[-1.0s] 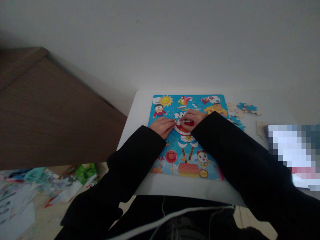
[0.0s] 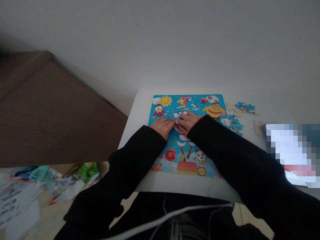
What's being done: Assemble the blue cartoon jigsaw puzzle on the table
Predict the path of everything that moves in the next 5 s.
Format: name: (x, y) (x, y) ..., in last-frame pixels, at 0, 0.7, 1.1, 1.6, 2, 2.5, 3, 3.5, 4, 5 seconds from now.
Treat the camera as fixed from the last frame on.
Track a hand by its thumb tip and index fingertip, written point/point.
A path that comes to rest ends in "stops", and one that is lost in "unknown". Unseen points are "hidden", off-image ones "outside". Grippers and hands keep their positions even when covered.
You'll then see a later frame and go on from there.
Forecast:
left hand: (172, 125)/(175, 123) (171, 126)/(171, 121) (171, 124)/(171, 121) (172, 123)/(172, 121) (172, 124)/(172, 121) (171, 124)/(173, 119) (170, 123)/(171, 116) (172, 125)/(171, 118) (173, 126)/(172, 118) (172, 126)/(175, 123)
right hand: (177, 124)/(178, 124) (226, 144)/(219, 141) (218, 148)/(212, 145) (216, 148)/(211, 146) (216, 148)/(212, 146) (216, 148)/(212, 146) (216, 148)/(212, 145) (215, 147)/(211, 146) (215, 146)/(211, 146) (175, 126)/(175, 118)

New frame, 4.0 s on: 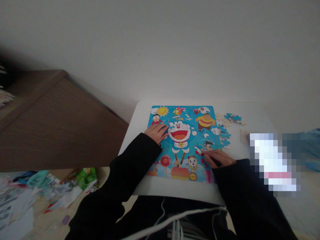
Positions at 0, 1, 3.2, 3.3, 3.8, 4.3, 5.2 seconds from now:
left hand: (169, 134)/(168, 127) (168, 134)/(171, 131) (170, 127)/(171, 122) (169, 127)/(170, 122) (169, 127)/(170, 124) (169, 127)/(172, 124) (170, 124)/(171, 121)
right hand: (205, 154)/(201, 153) (170, 134)/(171, 127) (171, 128)/(171, 127) (172, 129)/(170, 128) (171, 131)/(170, 130) (176, 123)/(177, 124) (176, 122)/(177, 124)

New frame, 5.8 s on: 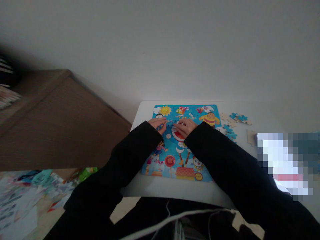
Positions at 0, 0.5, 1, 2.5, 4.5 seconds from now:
left hand: (166, 123)/(167, 122) (174, 135)/(175, 130) (173, 131)/(174, 130) (176, 133)/(178, 131) unknown
right hand: (176, 127)/(173, 125) (177, 133)/(176, 128) (179, 131)/(177, 130) (181, 128)/(182, 131) (161, 117)/(159, 109)

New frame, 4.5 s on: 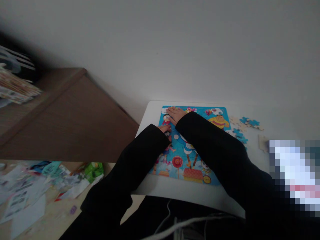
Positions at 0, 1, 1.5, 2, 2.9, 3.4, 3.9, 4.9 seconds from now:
blue puzzle piece with white marks: hidden (168, 128) (195, 127) (217, 130) (211, 131) (215, 129) (211, 131) (211, 131)
right hand: (168, 118)/(167, 110) (166, 132)/(161, 128) (191, 130)/(187, 124) (212, 130)/(211, 126) (211, 132)/(207, 129) (218, 127)/(212, 127) (210, 134)/(207, 129) (212, 134)/(210, 127)

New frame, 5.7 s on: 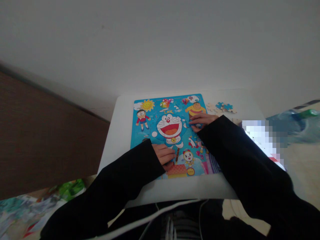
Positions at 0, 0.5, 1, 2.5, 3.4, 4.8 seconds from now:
blue puzzle piece with round white patch: hidden hidden hidden (163, 154) (181, 151) hidden
left hand: (173, 161)/(176, 157) (173, 161)/(176, 157) (173, 161)/(176, 157) (170, 158)/(168, 151) (183, 157)/(179, 149) (180, 153)/(177, 144)
right hand: (192, 125)/(188, 125) (192, 125)/(187, 125) (192, 125)/(187, 126) (204, 144)/(203, 143) (186, 155)/(182, 146) (190, 119)/(185, 116)

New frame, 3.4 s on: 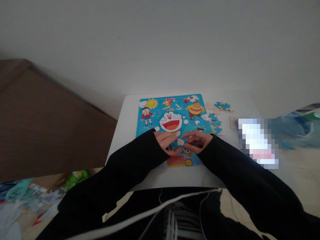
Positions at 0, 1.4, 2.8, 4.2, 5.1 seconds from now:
blue puzzle piece with round white patch: (180, 142) hidden (170, 157) stops
left hand: (181, 146)/(178, 139) (179, 144)/(177, 137) (168, 149)/(167, 145) (159, 129)/(162, 124) (163, 132)/(163, 127)
right hand: (184, 145)/(181, 138) (189, 115)/(185, 113) (194, 137)/(191, 130) (170, 131)/(168, 131) (170, 131)/(169, 132)

